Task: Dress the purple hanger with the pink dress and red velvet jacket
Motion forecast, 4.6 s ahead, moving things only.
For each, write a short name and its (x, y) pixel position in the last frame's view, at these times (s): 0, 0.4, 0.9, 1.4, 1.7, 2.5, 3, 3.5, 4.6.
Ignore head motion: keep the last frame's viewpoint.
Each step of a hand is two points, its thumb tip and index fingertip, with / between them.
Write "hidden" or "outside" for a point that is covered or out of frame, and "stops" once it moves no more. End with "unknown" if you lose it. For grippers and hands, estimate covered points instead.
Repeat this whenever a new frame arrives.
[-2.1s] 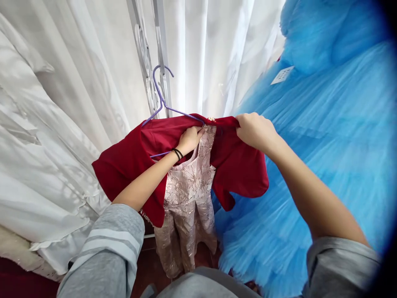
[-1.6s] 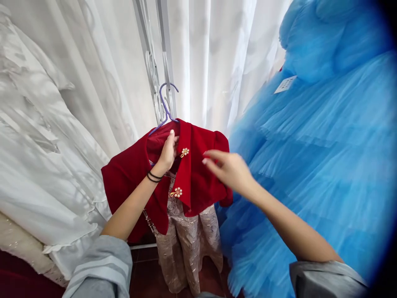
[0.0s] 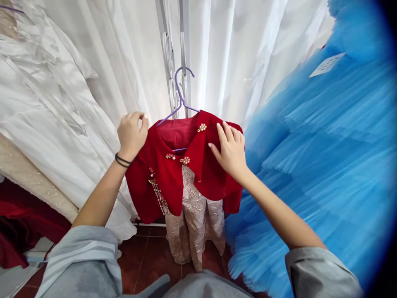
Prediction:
red velvet jacket: (185, 164) (186, 161) (191, 161) (193, 164) (193, 160) (189, 160) stops
left hand: (151, 120)/(152, 122) (169, 157)/(179, 150) (176, 140)/(175, 137) (180, 139)/(181, 134) (181, 130)/(182, 128) (182, 140)/(183, 142) (183, 141)/(187, 142) (183, 142)/(187, 144) (185, 144)/(182, 153)
right hand: (210, 143)/(215, 127) (193, 166)/(193, 152) (194, 172)/(185, 162) (183, 180)/(178, 164) (174, 195)/(165, 178) (196, 144)/(186, 136) (193, 145)/(187, 142) (190, 141)/(187, 139) (190, 141)/(185, 143)

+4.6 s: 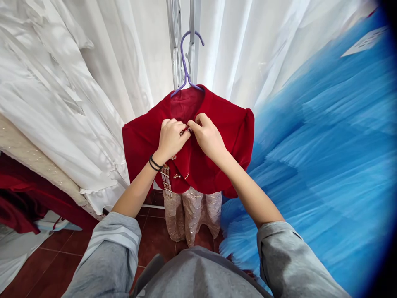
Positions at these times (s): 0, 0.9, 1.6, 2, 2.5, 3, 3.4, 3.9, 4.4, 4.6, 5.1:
left hand: (187, 130)/(183, 138) (188, 130)/(187, 138) (189, 133)/(187, 140) (189, 132)/(188, 139) (188, 133)/(189, 138) (189, 132)/(191, 136) stops
right hand: (193, 125)/(187, 128) (191, 124)/(189, 128) (192, 126)/(196, 134) (193, 125)/(189, 133) (192, 126)/(193, 134) (193, 126)/(188, 130) (193, 124)/(190, 130) (192, 125)/(191, 128) (192, 124)/(192, 128) (193, 122)/(190, 127) (187, 121)/(184, 126)

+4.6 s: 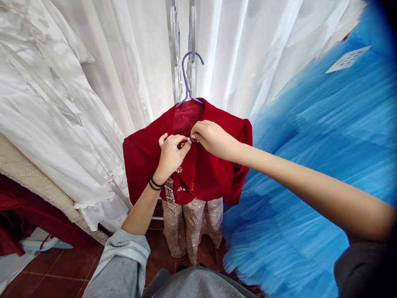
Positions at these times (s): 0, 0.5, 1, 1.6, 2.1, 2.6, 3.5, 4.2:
left hand: (189, 141)/(192, 145) (188, 140)/(190, 146) (189, 140)/(191, 147) (191, 143)/(189, 150) (191, 142)/(189, 151) (190, 143)/(193, 148) (189, 142)/(192, 145) (182, 134)/(184, 134)
right hand: (195, 134)/(192, 139) (189, 133)/(186, 138) (190, 132)/(186, 137) (194, 139)/(194, 143) (192, 139)/(193, 143) (196, 136)/(195, 143) (194, 135)/(197, 144) (197, 130)/(192, 124)

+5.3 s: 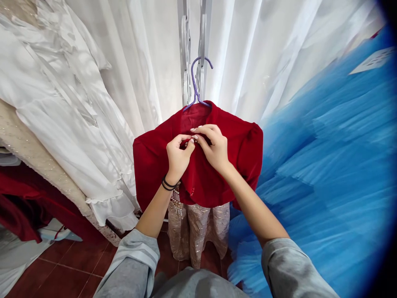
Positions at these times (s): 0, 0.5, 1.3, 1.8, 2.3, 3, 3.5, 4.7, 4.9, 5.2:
left hand: (192, 139)/(194, 139) (195, 142)/(196, 143) (196, 142)/(197, 145) (197, 143)/(198, 146) (197, 143)/(198, 145) (199, 146)/(199, 148) (196, 145)/(197, 149) (195, 144)/(195, 151) (194, 144)/(193, 149) (196, 140)/(197, 145)
right hand: (196, 135)/(192, 133) (200, 139)/(195, 142) (200, 140)/(193, 141) (201, 140)/(194, 144) (201, 140)/(194, 146) (203, 142)/(207, 150) (204, 140)/(205, 150) (205, 143)/(206, 150) (203, 142)/(204, 149) (199, 140)/(205, 136)

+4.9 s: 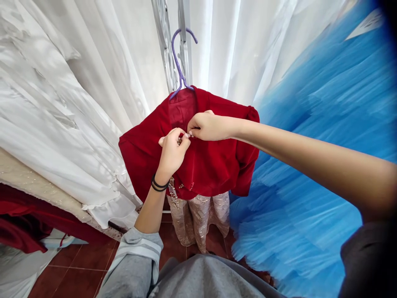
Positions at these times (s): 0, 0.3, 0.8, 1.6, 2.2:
right hand: (195, 133)/(197, 140) (190, 132)/(196, 126) (193, 132)/(195, 136) (193, 137)/(191, 143) (190, 139)/(194, 147)

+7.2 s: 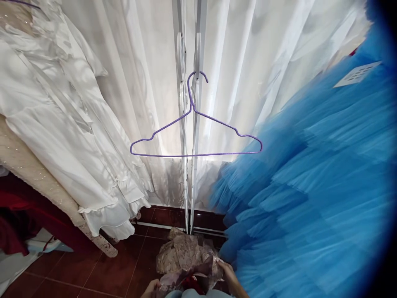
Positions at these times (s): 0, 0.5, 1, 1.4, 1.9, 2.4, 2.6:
pink brocade dress: hidden (178, 227) (178, 212) (190, 203) (202, 201) (195, 200) (192, 201)

